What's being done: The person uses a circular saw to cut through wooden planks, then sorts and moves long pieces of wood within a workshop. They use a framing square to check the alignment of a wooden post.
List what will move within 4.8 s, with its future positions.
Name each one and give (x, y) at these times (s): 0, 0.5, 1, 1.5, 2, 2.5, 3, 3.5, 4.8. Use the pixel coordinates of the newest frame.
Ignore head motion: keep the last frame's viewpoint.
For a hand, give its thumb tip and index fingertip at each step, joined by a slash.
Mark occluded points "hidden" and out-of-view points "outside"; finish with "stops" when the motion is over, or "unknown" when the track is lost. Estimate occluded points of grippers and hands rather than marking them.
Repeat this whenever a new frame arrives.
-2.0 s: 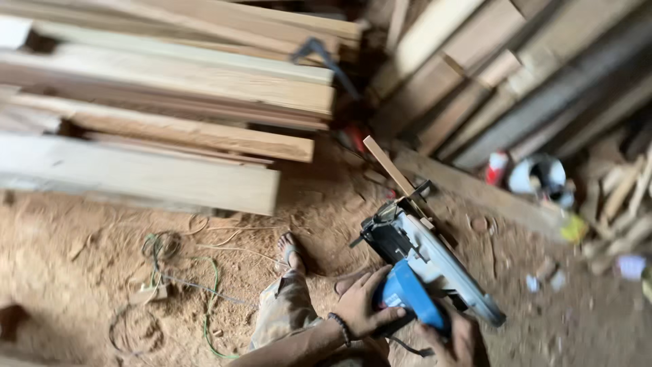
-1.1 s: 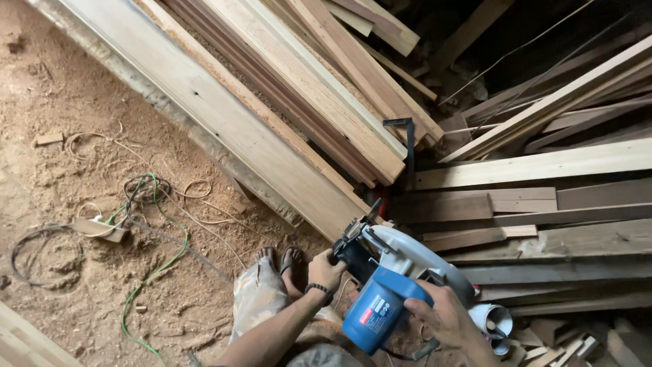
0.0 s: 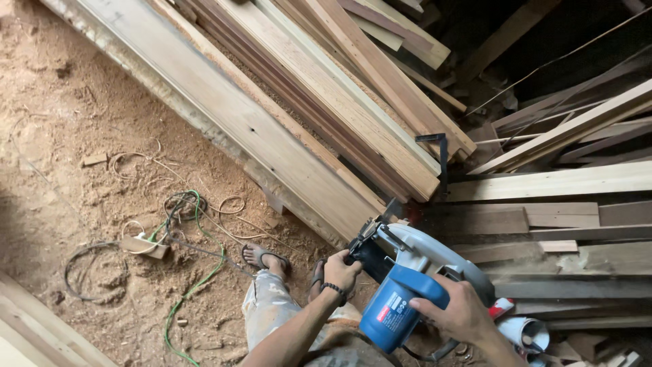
blue circular saw: (410, 280) (383, 255) (346, 225) (311, 192) (278, 162) (238, 124) (206, 98) (169, 66) outside
left hand: (360, 271)/(360, 271) (331, 251)/(325, 253) (302, 224)/(300, 226) (272, 198)/(266, 200) (245, 175)/(241, 174) (213, 144)/(211, 144) (184, 123)/(183, 121) (149, 91)/(139, 84) (76, 32)/(76, 28)
right hand: (413, 305)/(426, 304) (374, 278)/(387, 275) (331, 239)/(347, 239) (292, 201)/(313, 204) (249, 165)/(270, 169) (199, 117)/(223, 126) (161, 86)/(188, 94) (114, 53)/(142, 59) outside

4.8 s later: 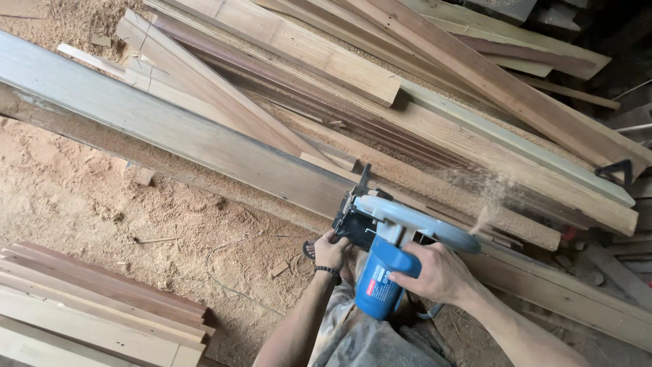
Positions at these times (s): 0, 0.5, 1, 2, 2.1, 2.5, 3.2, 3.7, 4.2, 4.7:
blue circular saw: (393, 243) (357, 225) (315, 208) (224, 170) (217, 166) (180, 153) (120, 134) (81, 120) (32, 103) outside
left hand: (351, 245)/(348, 241) (321, 226)/(316, 218) (288, 212)/(285, 205) (210, 186)/(199, 185) (203, 183)/(192, 182) (174, 168)/(171, 163) (111, 152)/(102, 150) (75, 141)/(73, 137) (28, 123)/(26, 118) outside
right hand: (390, 283)/(407, 276) (344, 255)/(362, 253) (288, 231)/(308, 230) (177, 193)/(201, 189) (165, 187)/(190, 183) (114, 165)/(140, 163) (40, 145)/(75, 140) outside/(17, 117) outside outside

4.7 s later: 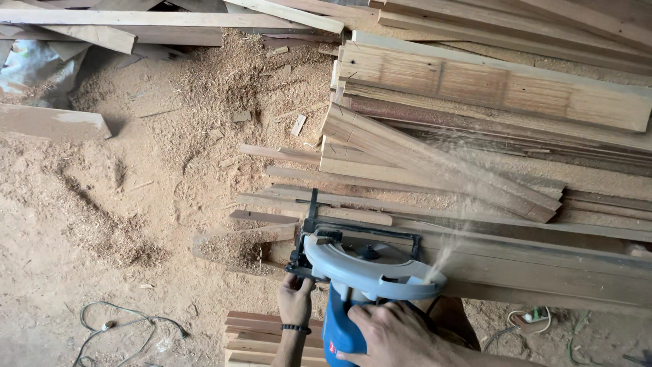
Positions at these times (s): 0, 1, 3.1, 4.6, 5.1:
blue circular saw: (362, 282) (268, 276) outside outside outside
left hand: (313, 283)/(315, 277) (226, 294)/(219, 293) outside outside outside
right hand: (339, 358)/(360, 330) outside/(285, 344) unknown

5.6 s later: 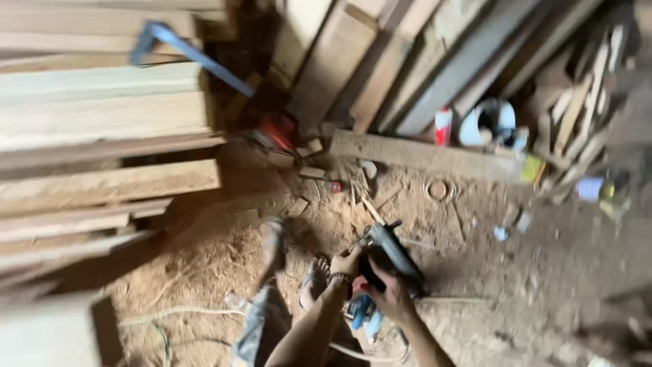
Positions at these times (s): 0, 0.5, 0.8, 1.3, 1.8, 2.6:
red circular saw: (387, 263) (311, 277) (251, 266) (186, 248) (193, 240) (167, 218)
long pale wooden plank: (46, 334) (46, 334) (46, 334) outside outside outside
left hand: (366, 242)/(364, 252) (313, 284)/(311, 274) (153, 330)/(196, 281) (97, 322)/(108, 308) outside (209, 298)/(214, 295)
right hand: (363, 282)/(368, 262) (316, 287)/(310, 271) (279, 290)/(276, 278) (223, 259)/(220, 241) (223, 235)/(213, 224) (207, 219)/(202, 208)

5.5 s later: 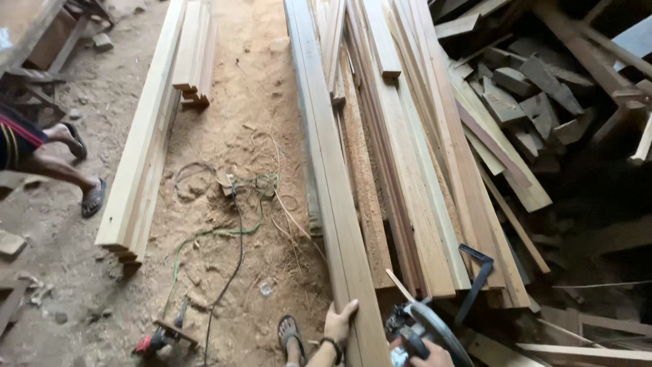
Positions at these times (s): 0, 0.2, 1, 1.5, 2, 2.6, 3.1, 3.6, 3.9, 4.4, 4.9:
red circular saw: (420, 336) (417, 329) (412, 324) (409, 321) (331, 286) (322, 269) (317, 270) (316, 263) (314, 249) (311, 229) (307, 211)
long pale wooden plank: (328, 173) (327, 181) (322, 130) (315, 131) (282, 72) (287, 41) stops
left hand: (357, 305)/(346, 302) (360, 306)/(337, 309) (355, 257)/(323, 229) (338, 197)/(317, 182) (336, 225)/(314, 245) (339, 228)/(314, 236) (337, 230)/(317, 241) (335, 222)/(311, 233) (332, 211)/(310, 222) (330, 195)/(309, 207) (326, 183)/(308, 196)
right hand: (416, 364)/(410, 352) (410, 351)/(407, 345) unknown

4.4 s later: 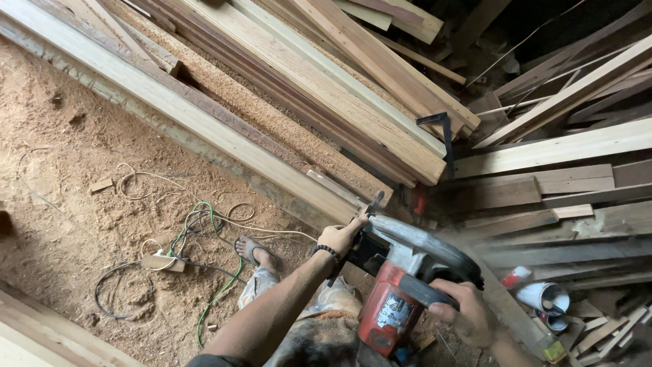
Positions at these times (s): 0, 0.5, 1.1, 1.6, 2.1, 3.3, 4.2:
red circular saw: (407, 277) (384, 266) (359, 250) (337, 237) (303, 220) (280, 205) (234, 174)
left hand: (368, 222)/(357, 248) (346, 211)/(337, 237) (318, 199)/(312, 216) (293, 185)/(288, 204) (272, 173)/(264, 194) (261, 156)/(257, 177) (212, 132)/(215, 151)
right hand: (431, 309)/(432, 316) (405, 294)/(407, 301) (365, 276)/(371, 281) (333, 259)/(347, 263) (299, 240)/(319, 250) (265, 207)/(288, 229) (203, 170)/(230, 194)

